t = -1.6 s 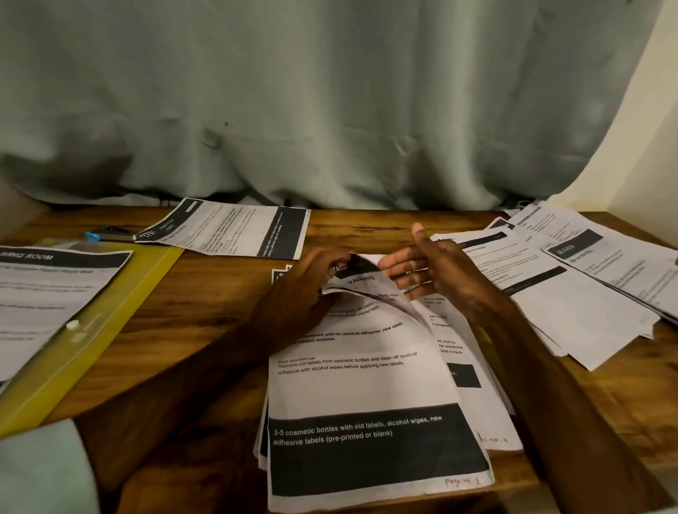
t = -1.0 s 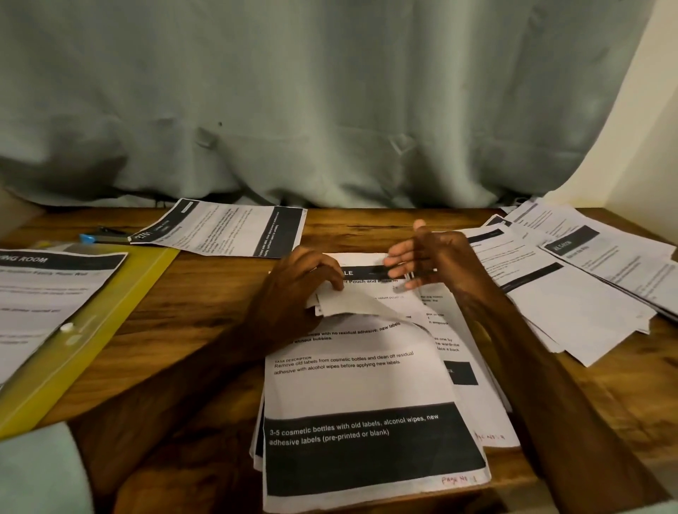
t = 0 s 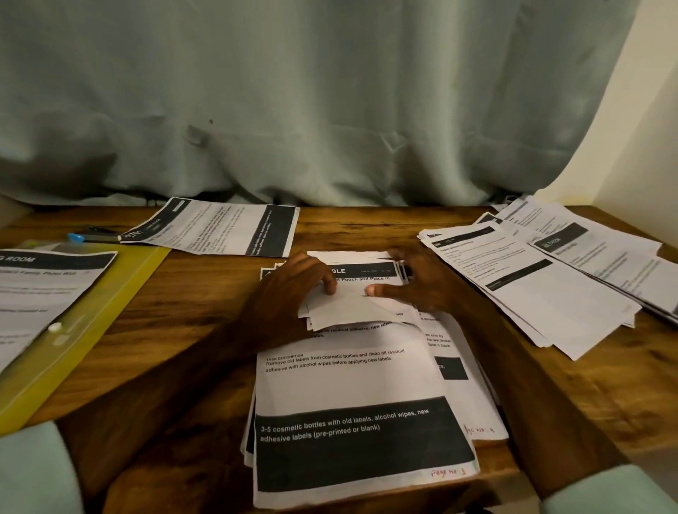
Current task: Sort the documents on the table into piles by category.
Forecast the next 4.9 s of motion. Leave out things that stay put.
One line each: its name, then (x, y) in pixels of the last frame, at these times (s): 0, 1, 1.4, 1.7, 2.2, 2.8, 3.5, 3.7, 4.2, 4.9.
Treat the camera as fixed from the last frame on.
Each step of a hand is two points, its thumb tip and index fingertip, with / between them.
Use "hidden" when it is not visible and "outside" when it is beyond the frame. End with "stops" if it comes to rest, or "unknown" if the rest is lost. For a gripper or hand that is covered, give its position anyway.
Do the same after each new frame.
left hand: (331, 320)/(332, 290) (338, 298)/(332, 265) (338, 309)/(329, 287) (338, 309)/(329, 287) (339, 309)/(330, 287) (342, 306)/(331, 261) (335, 309)/(327, 282) (335, 310)/(328, 283) (336, 308)/(329, 282) (335, 285)/(309, 259)
right hand: (368, 289)/(387, 253) (404, 216)/(365, 271) (382, 289)/(391, 262) (380, 286)/(390, 270) (396, 262)/(393, 263) (384, 231)/(365, 252) (388, 286)/(395, 261) (395, 276)/(402, 269) (398, 245)/(399, 249) (356, 272)/(341, 275)

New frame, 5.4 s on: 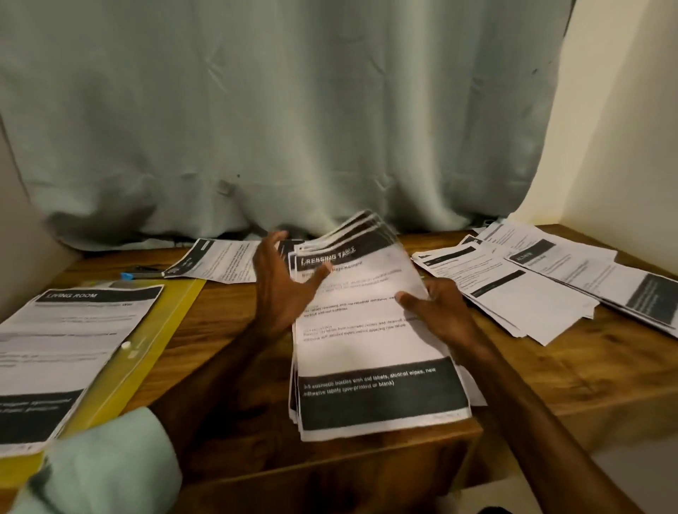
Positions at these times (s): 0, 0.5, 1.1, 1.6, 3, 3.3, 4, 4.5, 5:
Dressing Table bottle label document stack: (369, 329) (380, 205) (384, 255) (388, 256) (393, 250) (391, 256) (387, 234) (331, 254) (215, 350)
left hand: (330, 266)/(291, 235) (334, 194)/(337, 200) (352, 219)/(349, 219) (344, 164)/(342, 173) (344, 124)/(343, 161) (356, 215)/(354, 212) (354, 253)/(352, 250) (292, 256)/(283, 241) (174, 353)/(144, 331)
right hand: (399, 293)/(396, 289) (433, 204)/(431, 196) (436, 225)/(434, 224) (461, 158)/(440, 178) (470, 138)/(444, 169) (462, 148)/(448, 176) (416, 274)/(427, 265) (381, 266)/(375, 264) (263, 355)/(270, 344)

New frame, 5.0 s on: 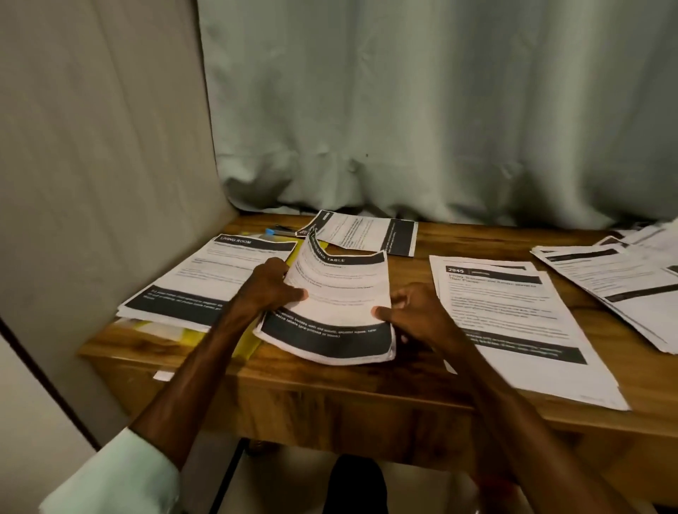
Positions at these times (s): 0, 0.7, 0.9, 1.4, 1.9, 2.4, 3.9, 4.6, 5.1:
Dressing Table bottle label document stack: (335, 300) (330, 303) (321, 299) stops
2945 Bedroom suitcase sheets: (509, 323) (509, 323) (509, 323) (521, 324) (517, 302) (513, 253) (493, 262) (493, 268) (485, 299)
left hand: (309, 293)/(287, 274) (370, 302)/(362, 279) (436, 302)/(426, 285) (493, 321)/(459, 286) (483, 281)/(475, 262) (462, 232)/(454, 224) (438, 238)/(435, 229) (441, 235)/(429, 233) (440, 261)/(436, 249)
right hand: (377, 310)/(382, 303) (440, 301)/(443, 301) (511, 308)/(518, 302) (558, 329)/(572, 328) (555, 321)/(576, 309) (558, 243)/(554, 241) (569, 247)/(560, 245) (541, 263)/(531, 255) (545, 266)/(536, 271)

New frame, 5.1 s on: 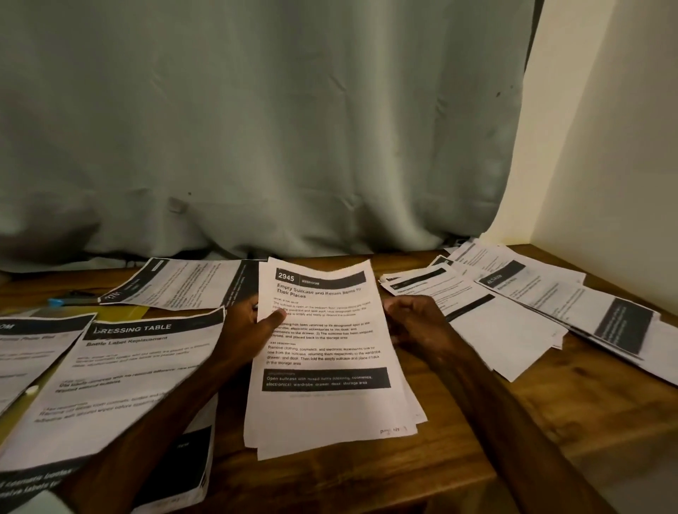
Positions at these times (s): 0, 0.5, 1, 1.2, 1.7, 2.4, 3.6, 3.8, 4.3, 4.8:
2945 Bedroom suitcase sheets: (326, 355) (331, 365) (413, 409) stops
Prepare bedtime environment sheets: (474, 313) (474, 308) (471, 308) (450, 316) (329, 341) (333, 327) (316, 327) (314, 323) (302, 318) (305, 323)
1670 Kitchen garlic sheets: hidden hidden hidden hidden hidden hidden (407, 307) (403, 306) (397, 304) (457, 319)
Dressing Table sheets with smiley doodles: hidden hidden hidden hidden hidden hidden hidden (448, 223) (454, 238) hidden
left hand: (282, 313)/(278, 298) (284, 330)/(263, 301) (292, 321)/(276, 288) (319, 308)/(317, 304) (299, 314)/(296, 300) (283, 287)/(280, 273) (268, 285)/(263, 278) (265, 283)/(258, 274) (254, 277)/(257, 270) (262, 279)/(259, 272)
right hand: (381, 304)/(375, 310) (430, 327)/(451, 317) (428, 318)/(439, 311) (408, 315)/(415, 297) (280, 335)/(298, 354) (377, 285)/(382, 279) (405, 277)/(407, 276) (409, 279)/(411, 273) (408, 281)/(416, 274) (478, 285)/(490, 283)

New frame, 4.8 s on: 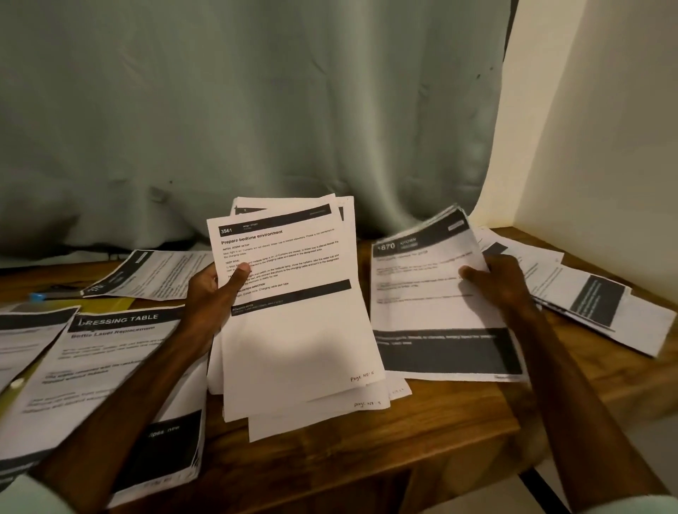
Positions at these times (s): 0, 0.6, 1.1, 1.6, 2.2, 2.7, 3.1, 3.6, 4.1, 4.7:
Prepare bedtime environment sheets: (291, 307) (282, 301) (301, 312) (307, 334) (296, 346) (293, 345) (271, 250) (278, 267) (305, 382) (308, 392)
1670 Kitchen garlic sheets: (440, 299) (453, 334) stops
left hand: (247, 266)/(245, 259) (240, 261)/(236, 252) (264, 274)/(254, 256) (250, 282)/(245, 298) (275, 317)/(252, 295) (276, 314)/(272, 299) (248, 239)/(235, 226) (245, 247)/(242, 236) (246, 339)/(246, 325) (353, 331)/(344, 325)
right hand: (460, 266)/(472, 264) (381, 267)/(384, 270) (344, 283)/(345, 275) (350, 299)/(356, 295) (331, 332)/(352, 311) (325, 335)/(349, 309) (332, 261)/(336, 245) (335, 259)/(343, 241) (346, 330)/(345, 327) (444, 340)/(480, 323)

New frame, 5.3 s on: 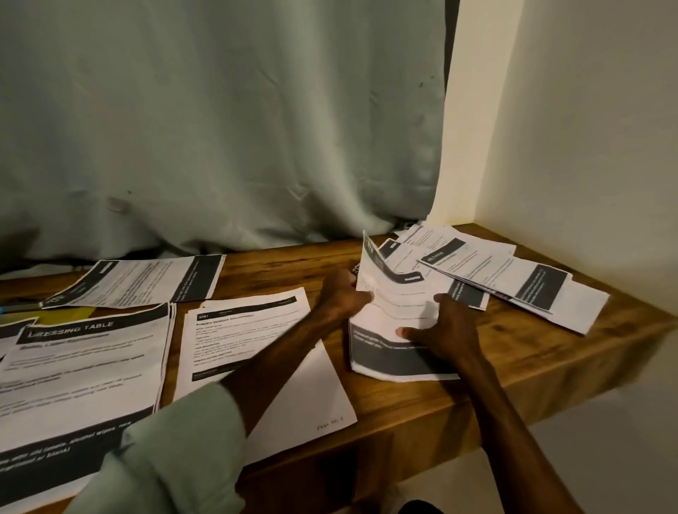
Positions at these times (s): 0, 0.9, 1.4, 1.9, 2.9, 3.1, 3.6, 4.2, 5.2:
1670 Kitchen garlic sheets: (400, 316) (324, 278) (313, 280) (295, 274) (297, 274) (296, 275) (297, 273) (298, 268) (272, 260)
Dressing Table sheets with smiley doodles: hidden (389, 271) (383, 267) (392, 251) (396, 255) (394, 256) (394, 257) (394, 255) (396, 252)
left hand: (373, 291)/(365, 286) (295, 276)/(297, 267) (284, 278)/(286, 265) (266, 270)/(271, 258) (268, 271)/(271, 260) (266, 271)/(269, 259) (267, 268)/(269, 257) (267, 266)/(269, 256) (245, 256)/(243, 251)
right hand: (396, 331)/(432, 306) (379, 272)/(381, 273) (388, 278)/(382, 271) (427, 258)/(419, 249) (427, 263)/(421, 252) (425, 264)/(418, 253) (423, 266)/(416, 255) (423, 268)/(416, 256) (435, 266)/(427, 254)

